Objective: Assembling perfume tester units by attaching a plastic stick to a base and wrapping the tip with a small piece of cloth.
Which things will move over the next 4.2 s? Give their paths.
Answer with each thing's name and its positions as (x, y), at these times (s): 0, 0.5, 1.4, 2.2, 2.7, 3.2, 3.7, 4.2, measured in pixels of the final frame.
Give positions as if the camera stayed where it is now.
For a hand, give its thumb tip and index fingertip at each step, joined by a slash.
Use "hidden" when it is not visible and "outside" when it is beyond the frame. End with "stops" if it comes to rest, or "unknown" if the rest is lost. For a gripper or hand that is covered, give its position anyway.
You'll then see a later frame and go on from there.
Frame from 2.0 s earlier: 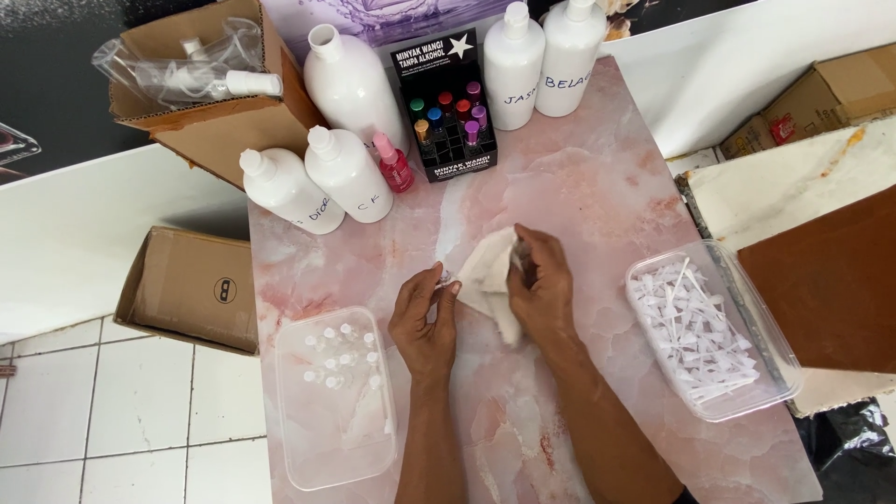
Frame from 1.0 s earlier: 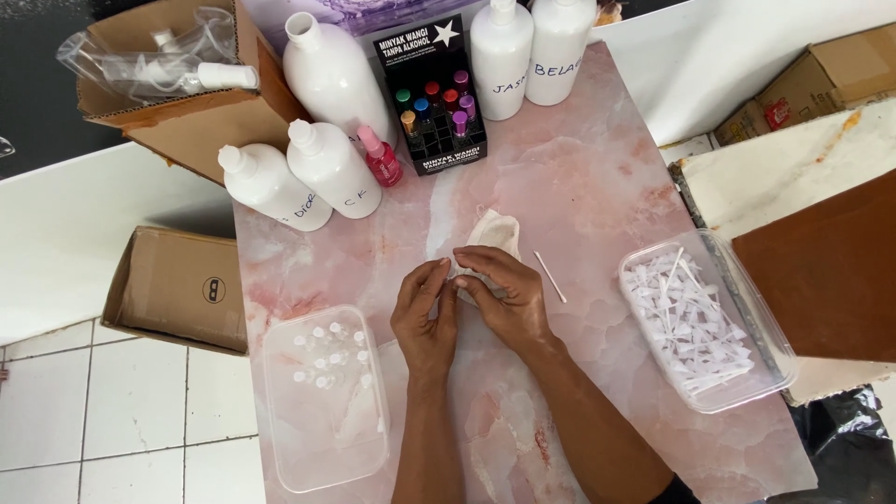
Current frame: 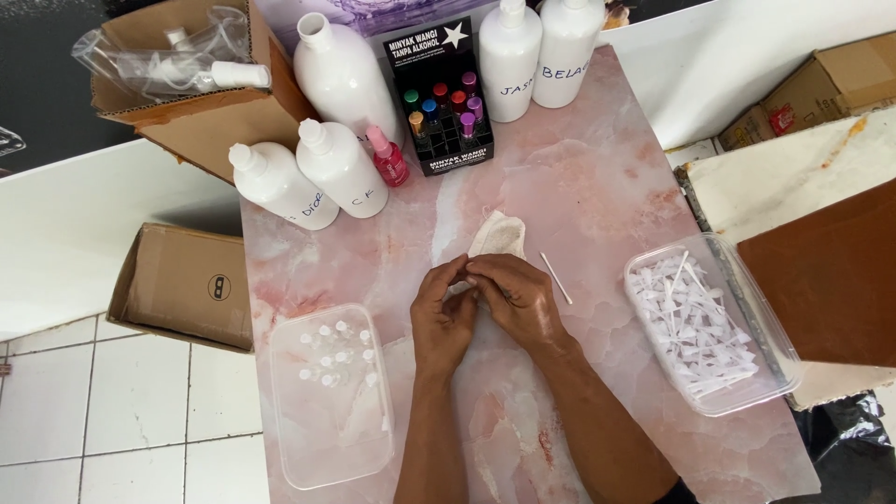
small clear vial: (461, 284) (469, 275) (360, 389) (332, 378) (329, 380) (326, 383) (322, 386) hidden
left hand: (471, 292)/(464, 256) (452, 292)/(464, 268) (455, 483)/(465, 447) (349, 415)/(361, 405) (353, 406)/(357, 404) (365, 407)/(367, 407) (379, 400)/(374, 400) (356, 418)/(358, 420)
right hand: (472, 273)/(464, 266) (472, 278)/(476, 276) (364, 379)/(360, 367) (343, 375)/(351, 379) (347, 366)/(351, 375) (334, 378)/(337, 385) (335, 378)/(328, 385) (354, 383)/(339, 390)

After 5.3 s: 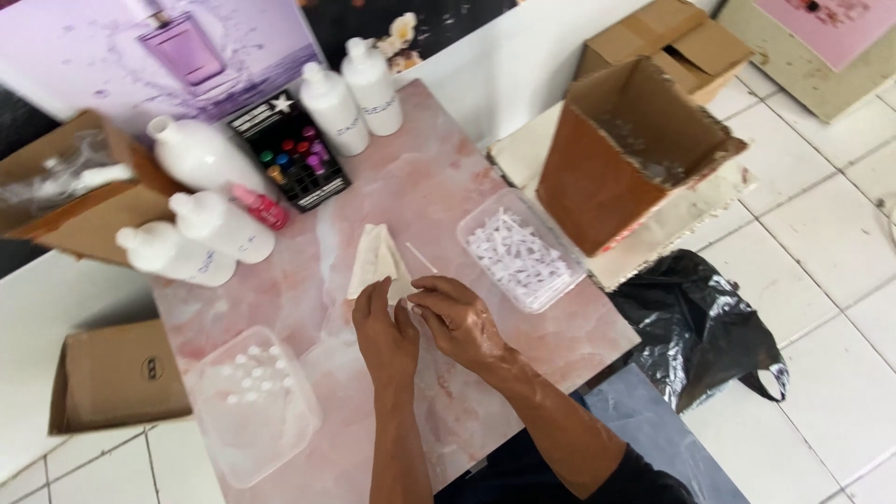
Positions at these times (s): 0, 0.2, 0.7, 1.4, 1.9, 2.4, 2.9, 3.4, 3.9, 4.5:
small clear vial: hidden hidden hidden hidden hidden (544, 144) (358, 291) (344, 287) (352, 284) (362, 287)
left hand: (399, 309)/(389, 281) (462, 249)/(461, 229) (677, 70)/(675, 72) (655, 66)/(645, 87) (668, 51)/(669, 60) (532, 153)/(520, 129) (367, 295)/(352, 283) (348, 286)/(338, 276) (355, 287)/(350, 277) (365, 289)/(360, 280)
right hand: (420, 304)/(410, 299) (502, 245)/(492, 237) (623, 147)/(619, 158) (607, 168)/(611, 178) (625, 156)/(626, 156) (546, 151)/(542, 126) (371, 297)/(359, 285) (376, 280)/(388, 252) (380, 254)/(376, 249) (387, 248)/(393, 240)

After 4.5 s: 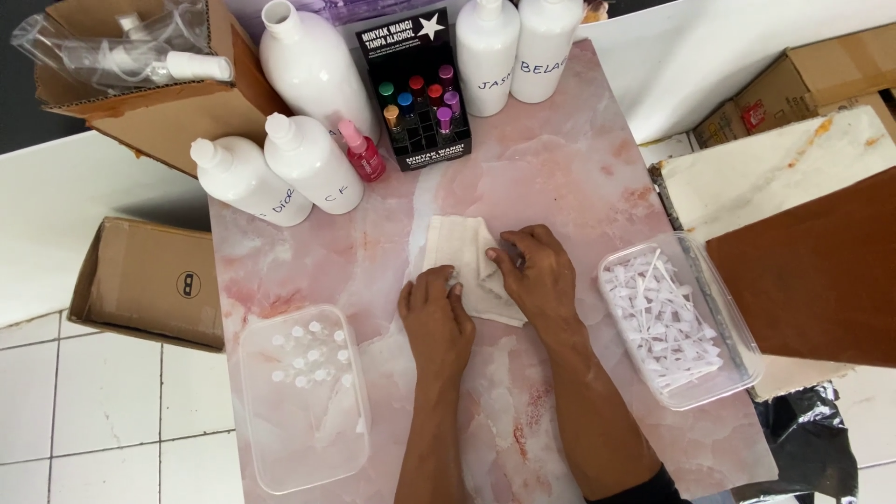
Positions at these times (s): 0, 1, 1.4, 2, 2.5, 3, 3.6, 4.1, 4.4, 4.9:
small cream cloth: (469, 266) (451, 272) (450, 271) (465, 280) (459, 290) (457, 285) (453, 274) (444, 266) (446, 273) (454, 275)
small clear vial: (452, 281) (437, 278) (438, 277) (443, 276) (447, 279) (442, 272) (442, 273) (432, 267) (438, 266) (443, 276)
left hand: (455, 285)/(452, 272) (443, 282)/(440, 268) (443, 281)/(438, 267) (451, 278)/(444, 264) (451, 277)/(446, 263) (452, 281)/(430, 262) (448, 276)/(442, 262) (438, 274)/(420, 251) (440, 274)/(434, 253) (454, 281)/(451, 265)
right hand: (497, 246)/(506, 238) (486, 250)/(488, 254) (470, 260)/(474, 256) (487, 254)/(485, 255) (458, 280)/(454, 262) (458, 276)/(458, 262) (452, 276)/(451, 249) (443, 274)/(446, 255) (445, 274)/(443, 269) (451, 264)/(452, 260)

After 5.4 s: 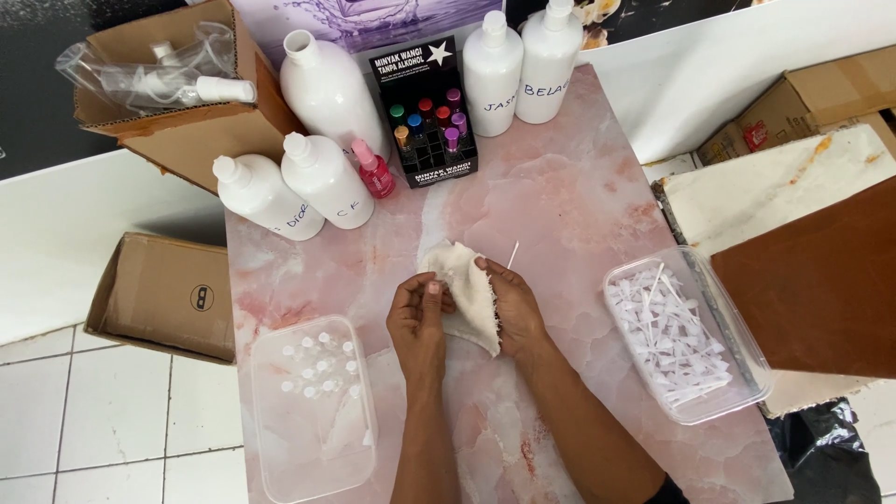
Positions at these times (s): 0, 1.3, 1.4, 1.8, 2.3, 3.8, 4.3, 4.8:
small cream cloth: (466, 291) (449, 287) (447, 292) (484, 350) (496, 348) (482, 370) (484, 360) (483, 361)
small clear vial: (438, 281) (436, 288) (435, 295) (452, 374) (472, 354) (462, 359) (474, 361) (471, 360)
left hand: (432, 282)/(434, 274) (438, 296)/(426, 279) (439, 303)/(427, 285) (456, 380)/(439, 353) (470, 359)/(461, 341) (466, 358)/(461, 347) (479, 368)/(471, 343) (471, 365)/(467, 346)
right hand: (475, 263)/(465, 263) (453, 292)/(443, 281) (454, 297)/(444, 287) (482, 355)/(479, 343) (483, 349)/(483, 329) (471, 365)/(479, 364) (476, 357)/(477, 349) (477, 354)/(475, 346)

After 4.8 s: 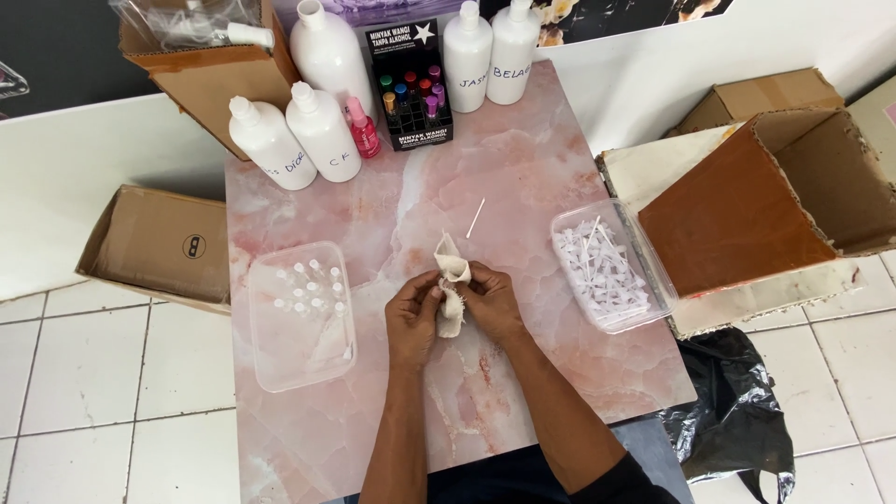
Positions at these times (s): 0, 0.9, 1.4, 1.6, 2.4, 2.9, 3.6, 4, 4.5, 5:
small cream cloth: (451, 286) (455, 295) (452, 281) (455, 287) (451, 305) (454, 310) (455, 319) (461, 309) (460, 307) (454, 301)
small clear vial: (441, 284) (444, 289) (422, 282) (419, 279) (435, 287) (428, 287) (435, 286) (440, 285) (443, 285) hidden
left hand: (441, 289)/(438, 272) (450, 292)/(440, 274) (431, 284)/(427, 269) (423, 285)/(415, 263) (438, 287)/(435, 278) (421, 284)/(427, 288) (430, 275)/(446, 299) (434, 285)/(441, 279) (440, 290)/(442, 268) (448, 301)/(443, 283)
right hand: (446, 280)/(445, 272) (457, 268)/(449, 271) (450, 282)/(451, 264) (458, 291)/(457, 270) (444, 290)/(440, 280) (442, 300)/(439, 295) (437, 313)/(439, 307) (444, 306)/(444, 280) (446, 303)/(446, 281) (448, 291)/(449, 282)

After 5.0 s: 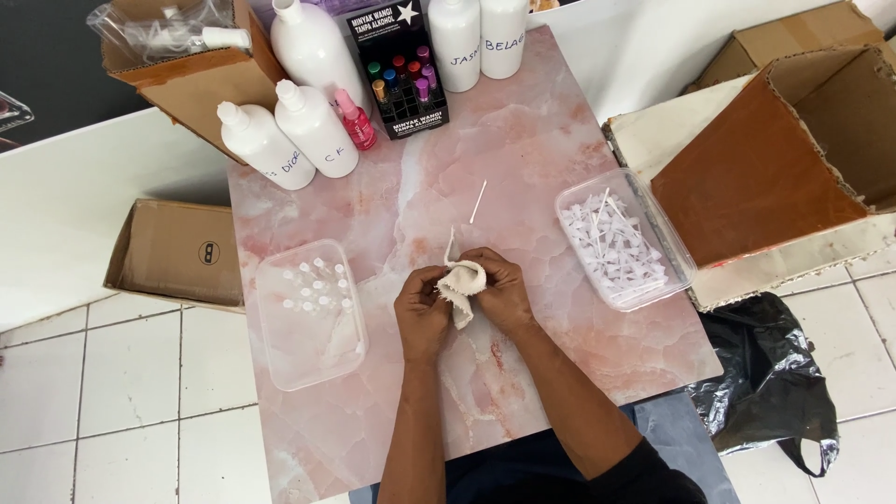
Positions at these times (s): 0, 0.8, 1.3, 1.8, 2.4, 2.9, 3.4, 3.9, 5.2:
small cream cloth: (459, 286) (454, 294) (445, 307) (459, 294) (449, 299) (458, 285) (459, 284) (456, 269) (453, 280)
left hand: (454, 287)/(447, 269) (447, 285)/(448, 282) (436, 273)/(441, 294) (439, 274)/(440, 276) (441, 270)/(447, 284) (452, 274)/(443, 262) (448, 282)/(442, 259) (449, 274)/(429, 266) (445, 274)/(444, 268)

